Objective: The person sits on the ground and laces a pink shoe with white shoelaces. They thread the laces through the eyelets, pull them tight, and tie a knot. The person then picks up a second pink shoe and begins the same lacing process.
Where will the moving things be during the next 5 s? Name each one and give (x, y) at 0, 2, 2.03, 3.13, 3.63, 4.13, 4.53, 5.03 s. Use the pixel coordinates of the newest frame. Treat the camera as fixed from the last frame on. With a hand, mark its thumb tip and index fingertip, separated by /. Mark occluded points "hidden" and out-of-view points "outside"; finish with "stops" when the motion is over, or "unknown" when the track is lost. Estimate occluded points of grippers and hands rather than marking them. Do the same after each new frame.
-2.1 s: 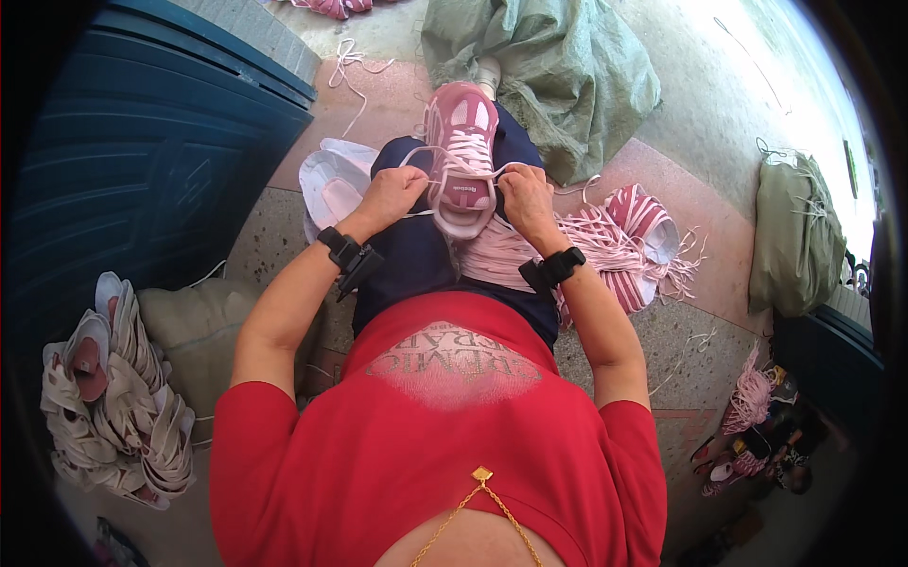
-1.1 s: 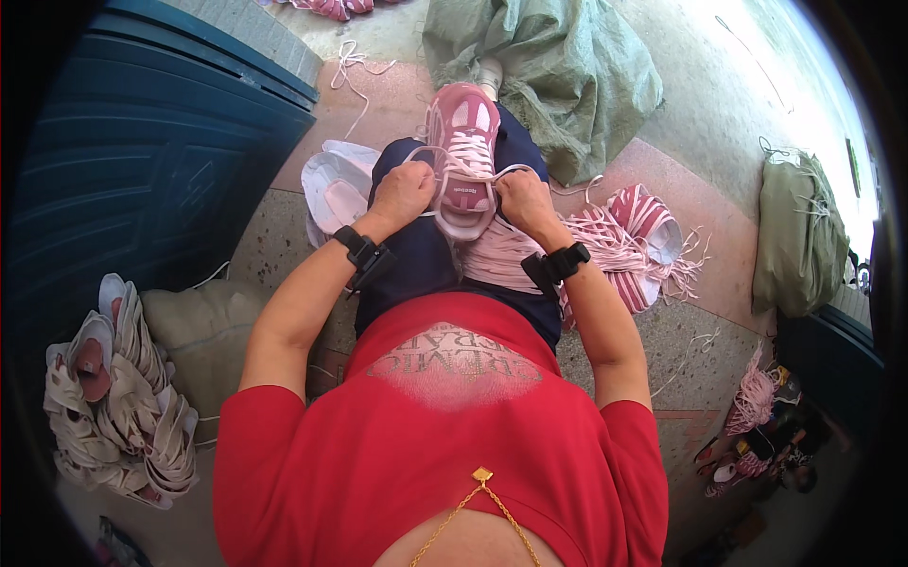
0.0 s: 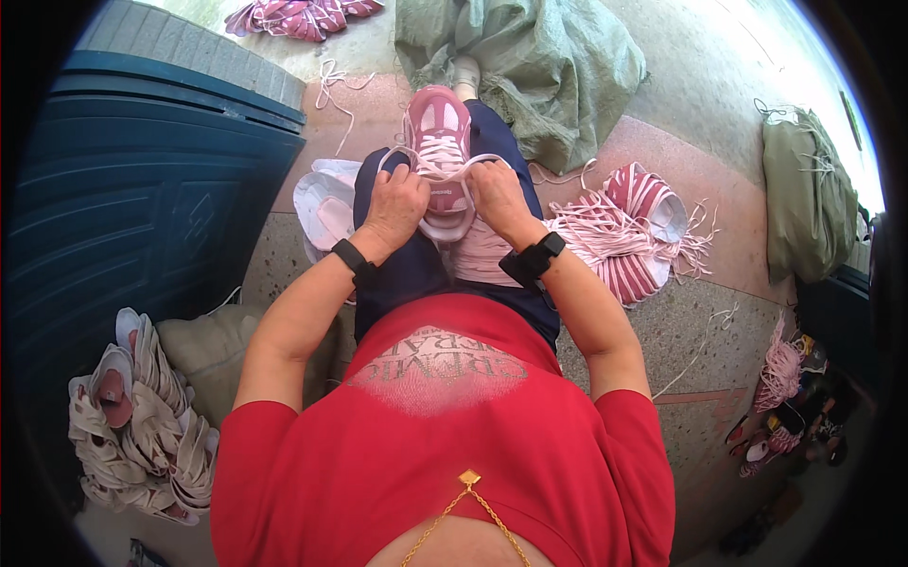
pink shoe upper with white laces: (440, 160) (424, 161) (418, 162) (394, 146) (394, 146) hidden hidden hidden
pink shoe upper: (326, 211) (318, 209) (313, 209) (434, 199) (423, 206) (453, 182) (436, 182) (436, 168)
pink shoe upper with pale lining: hidden hidden hidden (323, 219) (296, 227) (297, 183) (287, 239) (302, 233)
white bundling string: hidden (404, 225) (400, 225) (379, 236) (352, 243) (344, 242) (354, 260) (368, 246)
left hand: (421, 196)/(420, 192) (308, 214)/(307, 218) (302, 215)/(302, 220) (365, 227)/(368, 224) (330, 231)/(328, 224) (428, 205)/(410, 184) (417, 221)/(401, 186) (433, 216)/(413, 184)
right hand: (470, 182)/(470, 179) (483, 172)/(482, 165) (475, 172)/(474, 165) (475, 203)/(475, 217) (462, 219)/(455, 226) (506, 173)/(485, 171) (474, 203)/(485, 185) (478, 195)/(479, 189)

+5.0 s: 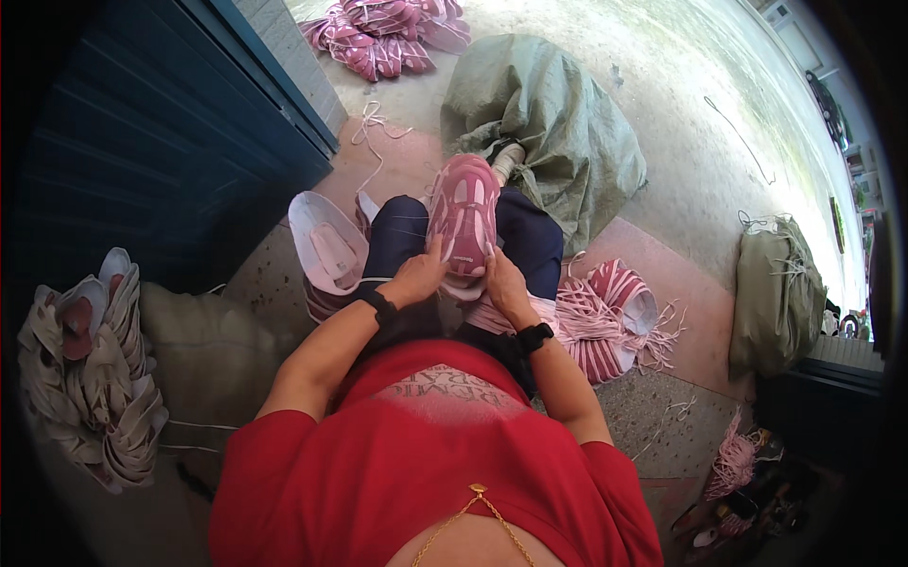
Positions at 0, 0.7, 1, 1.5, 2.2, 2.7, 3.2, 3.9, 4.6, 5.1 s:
pink shoe upper with pale lining: (328, 244) (342, 230) (345, 243) (353, 241) (367, 201) stops
white shoelace: hidden hidden hidden hidden hidden (497, 279) (494, 289) (509, 278) (476, 236) (474, 206)
white bundling string: (376, 279) (376, 279) (376, 279) (376, 279) (433, 257) (412, 248) stops
left hand: (447, 264)/(437, 233) (399, 232)/(405, 202) (335, 271)/(303, 274) (324, 258)/(321, 251) (427, 252)/(431, 245) (471, 276)/(470, 271) (465, 277)/(475, 265) (470, 265)/(474, 271) (475, 223)/(472, 234) (462, 203)/(463, 189)
right hand: (491, 255)/(491, 251) (483, 247)/(487, 226) (434, 237)/(429, 213) (458, 190)/(460, 193) (520, 200)/(521, 195) (510, 293)/(509, 288) (488, 325)/(493, 322) (550, 284)/(546, 282) (475, 239)/(467, 237) (487, 212)/(490, 220)

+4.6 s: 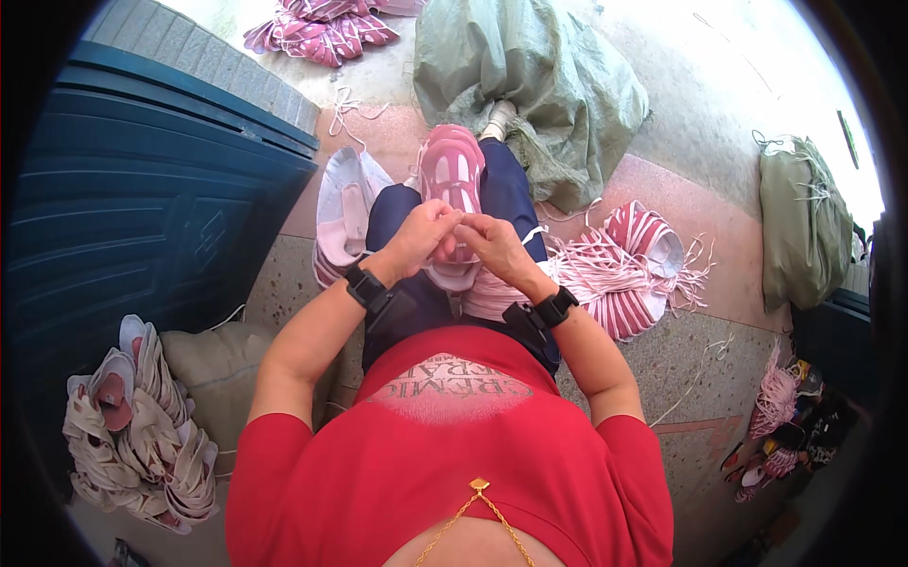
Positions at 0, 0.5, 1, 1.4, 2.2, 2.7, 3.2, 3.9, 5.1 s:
white shoelace: (463, 223) (457, 185) (455, 186) (457, 187) (440, 187) (448, 208) (444, 198) (471, 183) (477, 177)
left hand: (459, 209)/(459, 220) (442, 185)/(441, 170) (440, 186)/(443, 167) (438, 189)/(444, 169) (399, 178)/(401, 169) (52, 351)/(53, 341) (163, 187)/(159, 181) (469, 183)/(471, 189) (471, 197)/(470, 196)
right hand: (462, 227)/(454, 225) (474, 188)/(480, 195) (459, 191)/(467, 192) (462, 192)/(471, 198) (476, 193)/(482, 184) (788, 280)/(785, 272) (780, 202)/(772, 186) (482, 194)/(482, 192) (478, 206)/(476, 198)

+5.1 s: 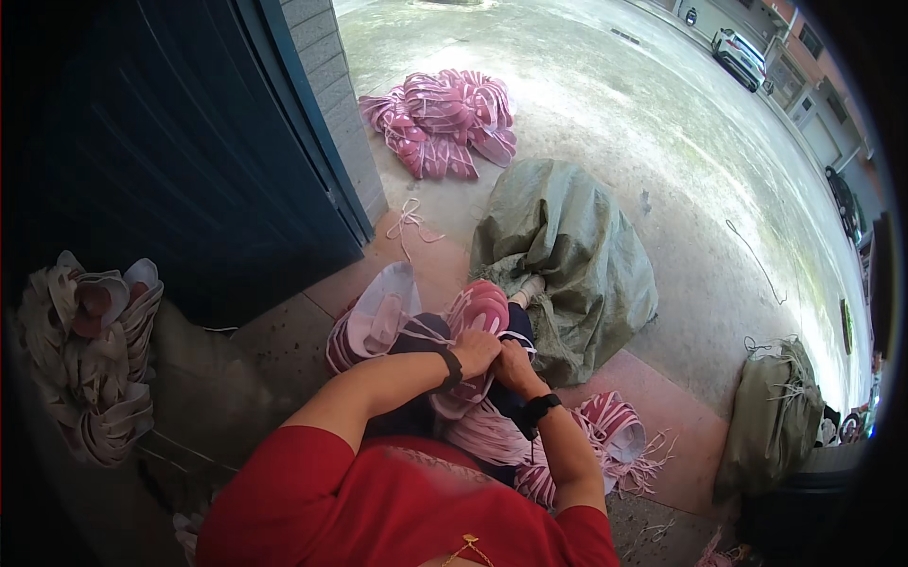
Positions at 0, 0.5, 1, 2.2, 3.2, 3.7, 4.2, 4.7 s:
pink shoe upper: (475, 337) (474, 341) (470, 349) (472, 347) (470, 349) (470, 352) (480, 355) (480, 355)
white shoelace: (499, 336) (492, 341) (461, 341) (485, 340) (472, 334) (477, 339) (502, 339) (488, 331)
left hand: (489, 350)/(488, 348) (472, 360)/(468, 359) (447, 338)/(450, 338) (471, 329)/(466, 329) (466, 352)/(470, 333) (462, 352)/(468, 345) (512, 370)/(512, 370) (486, 342)/(484, 343)
right hand: (490, 359)/(491, 351) (479, 373)/(482, 362) (464, 344)/(473, 339) (506, 324)/(497, 336) (474, 350)/(481, 352) (470, 366)/(475, 366) (514, 340)/(501, 343) (491, 335)/(478, 328)

